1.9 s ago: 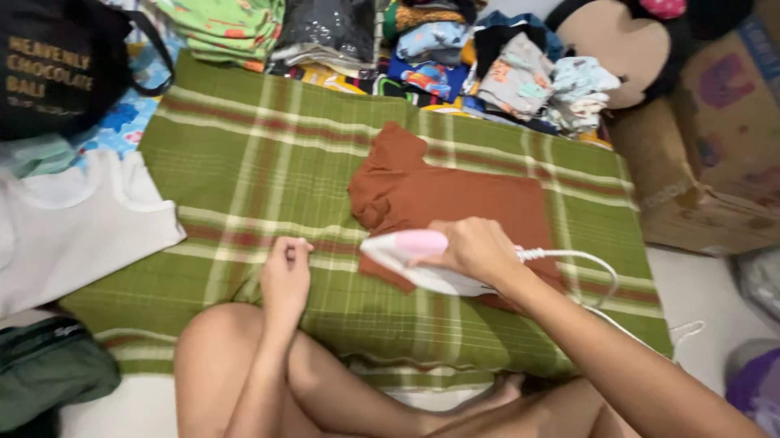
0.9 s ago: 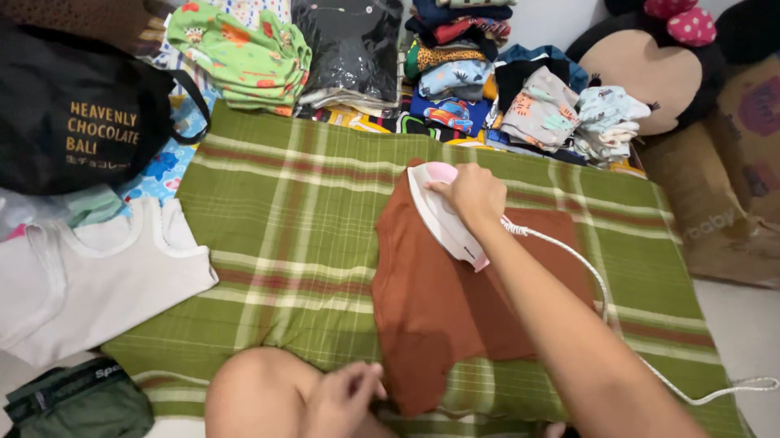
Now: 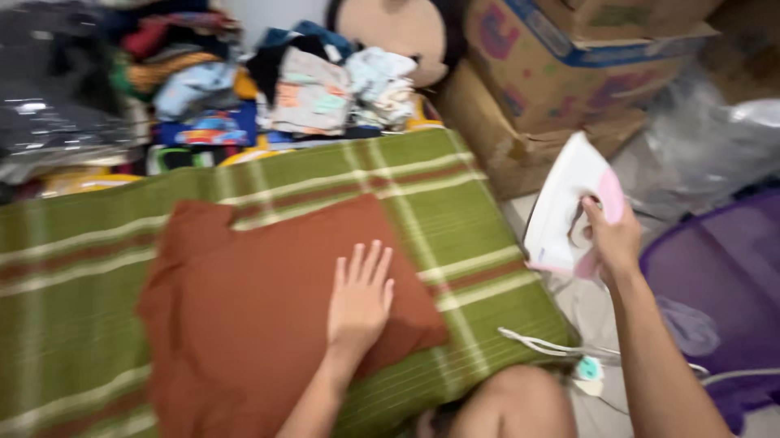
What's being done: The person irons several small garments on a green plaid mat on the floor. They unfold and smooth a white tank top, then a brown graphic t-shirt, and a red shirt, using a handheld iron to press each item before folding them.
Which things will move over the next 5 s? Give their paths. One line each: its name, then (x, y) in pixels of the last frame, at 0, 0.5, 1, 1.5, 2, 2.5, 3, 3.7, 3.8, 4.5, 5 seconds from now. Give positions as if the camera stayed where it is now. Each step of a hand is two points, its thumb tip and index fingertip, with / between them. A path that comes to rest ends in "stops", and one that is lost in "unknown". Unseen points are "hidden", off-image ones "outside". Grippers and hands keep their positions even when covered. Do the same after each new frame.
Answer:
white and pink iron: (575, 209) (571, 236) (569, 229) stops
brown graphic t-shirt: (274, 304) (274, 304) (274, 304) (300, 313) (305, 313) (299, 326) (291, 398) (292, 342) (291, 343) (302, 330) (304, 326)
left hand: (390, 281)/(384, 248) (400, 289)/(394, 251) (288, 327)/(286, 308) (187, 411)/outside (193, 418)/(189, 435) (201, 418)/outside outside (168, 385)/(156, 389) (173, 387)/(152, 389) (194, 325)/(166, 307) (182, 266)/(182, 275)
right hand: (578, 206)/(583, 205) (559, 248)/(565, 252) (563, 259)/(589, 251) (431, 325)/(443, 321) (455, 329)/(459, 322) (447, 348)/(455, 319) (465, 400)/(464, 393) (413, 304)/(429, 305) (414, 305)/(430, 304) (394, 276)/(415, 247) (409, 259)/(407, 251)

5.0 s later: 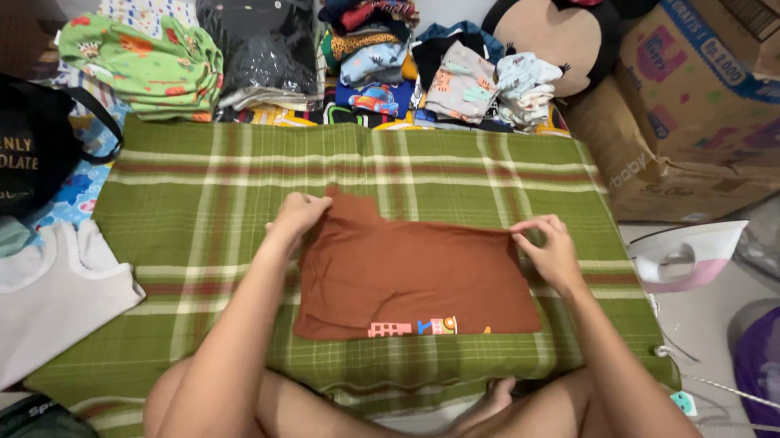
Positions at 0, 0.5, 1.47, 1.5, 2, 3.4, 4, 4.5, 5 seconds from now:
brown graphic t-shirt: (414, 275) (433, 295) (347, 295) (351, 295) (355, 239) (393, 186) (437, 73) (454, 44) (454, 44)
small grey garment with orange print: (463, 83) (463, 83) (463, 83) (463, 83) (463, 83) (406, 150) (460, 67) (461, 81) (461, 81)
small pale blue patterned garment: (528, 73) (528, 73) (528, 73) (528, 73) (528, 73) (528, 73) (528, 73) (526, 44) (552, 69)
left hand: (330, 201)/(324, 210) (356, 277)/(340, 252) (316, 279)/(308, 269) (318, 283)/(312, 271) (337, 231)/(378, 245) (373, 141)/(405, 145) (403, 107)/(433, 97) (431, 117)/(454, 108) (471, 124)/(496, 115)
right hand: (517, 241)/(517, 234) (530, 276)/(538, 277) (376, 278)/(398, 246) (376, 279)/(402, 247) (375, 261)/(381, 249) (426, 167)/(407, 145) (464, 82)/(452, 69) (538, 54)/(529, 55) (580, 83)/(572, 76)

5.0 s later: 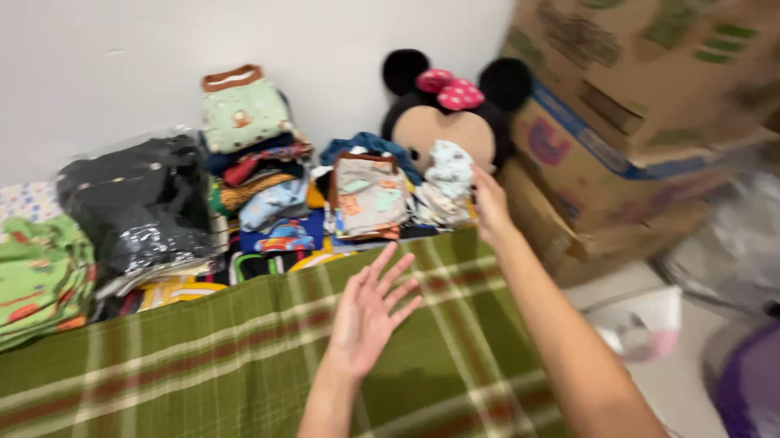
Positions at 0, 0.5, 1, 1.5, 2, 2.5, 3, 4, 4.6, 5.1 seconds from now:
stained off-white tank top: hidden hidden hidden hidden hidden outside outside outside (441, 429) (341, 346)
left hand: (368, 268)/(395, 245) outside/(679, 427) outside outside outside outside outside (327, 388)/(329, 360) (430, 388)/(447, 369) (171, 364)/(206, 369)
right hand: (475, 174)/(467, 167) outside outside outside outside outside (507, 414)/(440, 427) outside (348, 401)/(328, 404) outside/(583, 299)

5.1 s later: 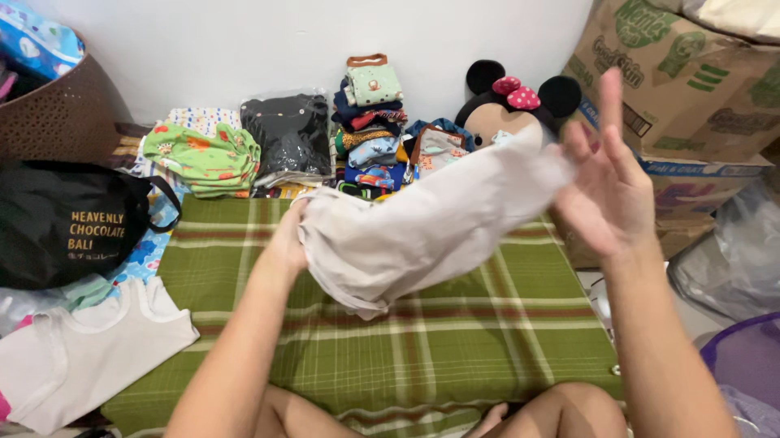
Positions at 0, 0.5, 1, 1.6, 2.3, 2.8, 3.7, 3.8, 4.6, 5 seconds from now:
stained off-white tank top: (420, 231) (382, 248) (355, 215) (451, 189) (416, 244) (453, 212) (458, 205) (457, 208) (433, 167) (481, 52)
left hand: (334, 199)/(353, 206) (351, 188)/(371, 192) (266, 181)/(297, 191) (284, 100)/(271, 59) (434, 160)/(428, 131) (372, 106)/(380, 103) outside outside outside outside
right hand: (601, 138)/(575, 103) (423, 272)/(429, 244) (490, 147)/(483, 156) (608, 110)/(613, 110) (489, 75)/(467, 86) (647, 57)/(657, 79) (707, 34)/(672, 17) (682, 42)/(648, 26) outside outside

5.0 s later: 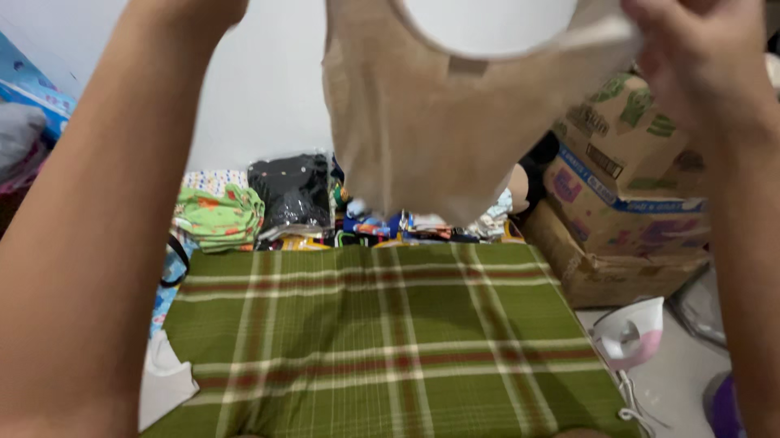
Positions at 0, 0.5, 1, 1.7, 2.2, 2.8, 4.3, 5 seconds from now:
stained off-white tank top: (439, 128) (421, 343) (414, 329) (421, 288) (428, 254) (463, 285) (388, 235) (392, 359)
left hand: outside (340, 399)/(340, 398) (359, 321)/(356, 303) (299, 281)/(299, 284) (281, 139)/(281, 143) (384, 88)/(395, 85) (356, 186)/(360, 175) (352, 344)/(338, 331)
right hand: (630, 22)/outside (532, 430)/(509, 377) (476, 315)/(478, 292) (551, 288)/(546, 290) (627, 194)/(610, 194) (567, 127)/(551, 131) (461, 198)/(451, 192) (429, 327)/(429, 315)

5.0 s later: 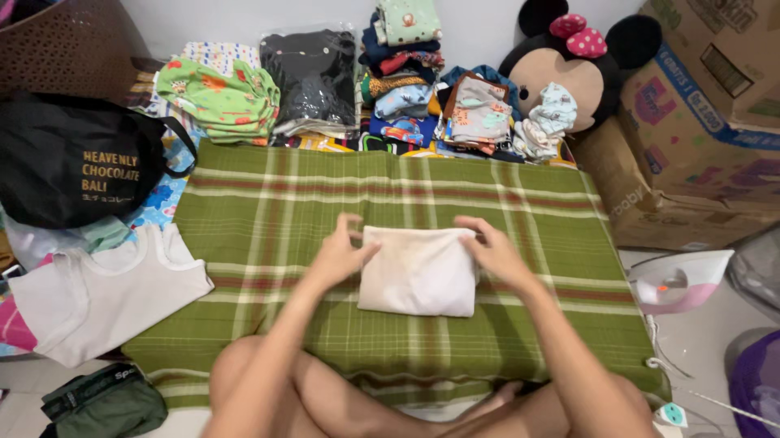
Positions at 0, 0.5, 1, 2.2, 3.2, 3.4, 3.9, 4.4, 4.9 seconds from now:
stained off-white tank top: (418, 271) (393, 262) (155, 386) hidden hidden hidden hidden hidden hidden
red shirt with white lettering: hidden hidden hidden outside outside outside hidden outside (507, 426)
left hand: (379, 253)/(364, 238) (363, 264)/(371, 252) (104, 424)/(109, 401) (563, 295)/(591, 297) outside outside outside (505, 203)/(525, 159) (444, 186)/(455, 140)
right hand: (462, 244)/(463, 231) (419, 258)/(414, 259) (186, 352)/(184, 341) (725, 416)/(669, 365) outside outside outside (588, 306)/(585, 250) (531, 250)/(524, 267)

